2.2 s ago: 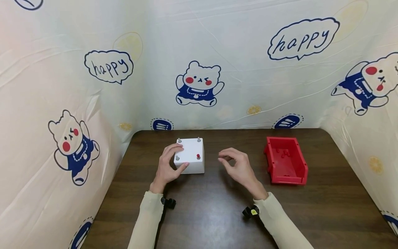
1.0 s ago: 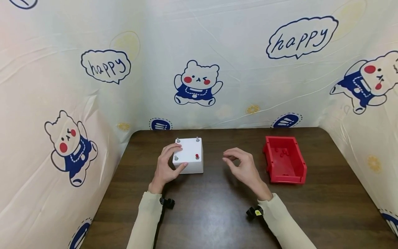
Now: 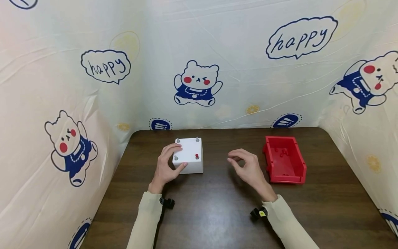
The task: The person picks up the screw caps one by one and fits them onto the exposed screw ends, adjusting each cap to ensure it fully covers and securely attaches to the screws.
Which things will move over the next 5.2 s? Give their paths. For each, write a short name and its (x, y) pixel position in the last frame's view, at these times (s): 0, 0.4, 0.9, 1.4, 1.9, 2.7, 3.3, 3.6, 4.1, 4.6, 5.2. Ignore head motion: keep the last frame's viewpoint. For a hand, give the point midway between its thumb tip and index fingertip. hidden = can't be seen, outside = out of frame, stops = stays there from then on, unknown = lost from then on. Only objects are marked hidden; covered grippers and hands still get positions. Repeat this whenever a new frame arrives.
right hand: (223, 160) (225, 159) (227, 160) (229, 159) (231, 158) (234, 156) (237, 156) (239, 155) (242, 154) (243, 154) (245, 152)

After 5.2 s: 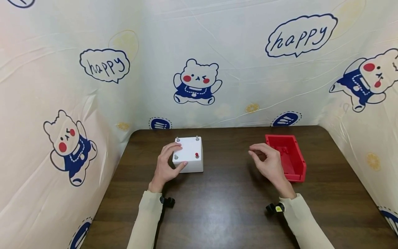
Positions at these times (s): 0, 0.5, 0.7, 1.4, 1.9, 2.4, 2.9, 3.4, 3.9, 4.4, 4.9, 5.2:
right hand: (244, 151) (247, 150) (247, 150) (251, 151) (255, 150) (259, 150) (262, 150) (265, 150) (267, 149) (268, 149) stops

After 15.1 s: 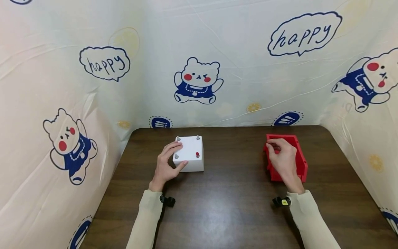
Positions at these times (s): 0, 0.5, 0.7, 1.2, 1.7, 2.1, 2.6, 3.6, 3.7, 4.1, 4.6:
small red screw cap: (267, 143) (264, 143) (262, 143) (258, 143) (253, 143) (252, 143) (251, 144) (247, 145) (247, 145) (245, 147) (243, 146)
right hand: (263, 143) (259, 143) (258, 143) (254, 143) (249, 143) (247, 144) (246, 144) (243, 146) (242, 147) (240, 148) (238, 147)

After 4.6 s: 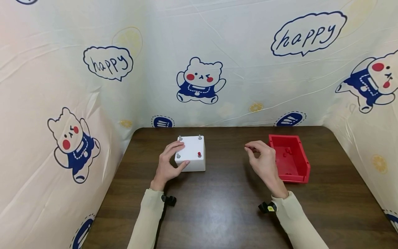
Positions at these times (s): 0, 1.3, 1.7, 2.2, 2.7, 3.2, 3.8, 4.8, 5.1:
small red screw cap: (245, 147) (238, 146) (236, 146) (235, 145) (233, 146) (231, 147) (229, 148) (223, 149) (222, 149)
right hand: (240, 148) (233, 146) (231, 147) (230, 146) (228, 147) (226, 148) (223, 149) (218, 150) (216, 151)

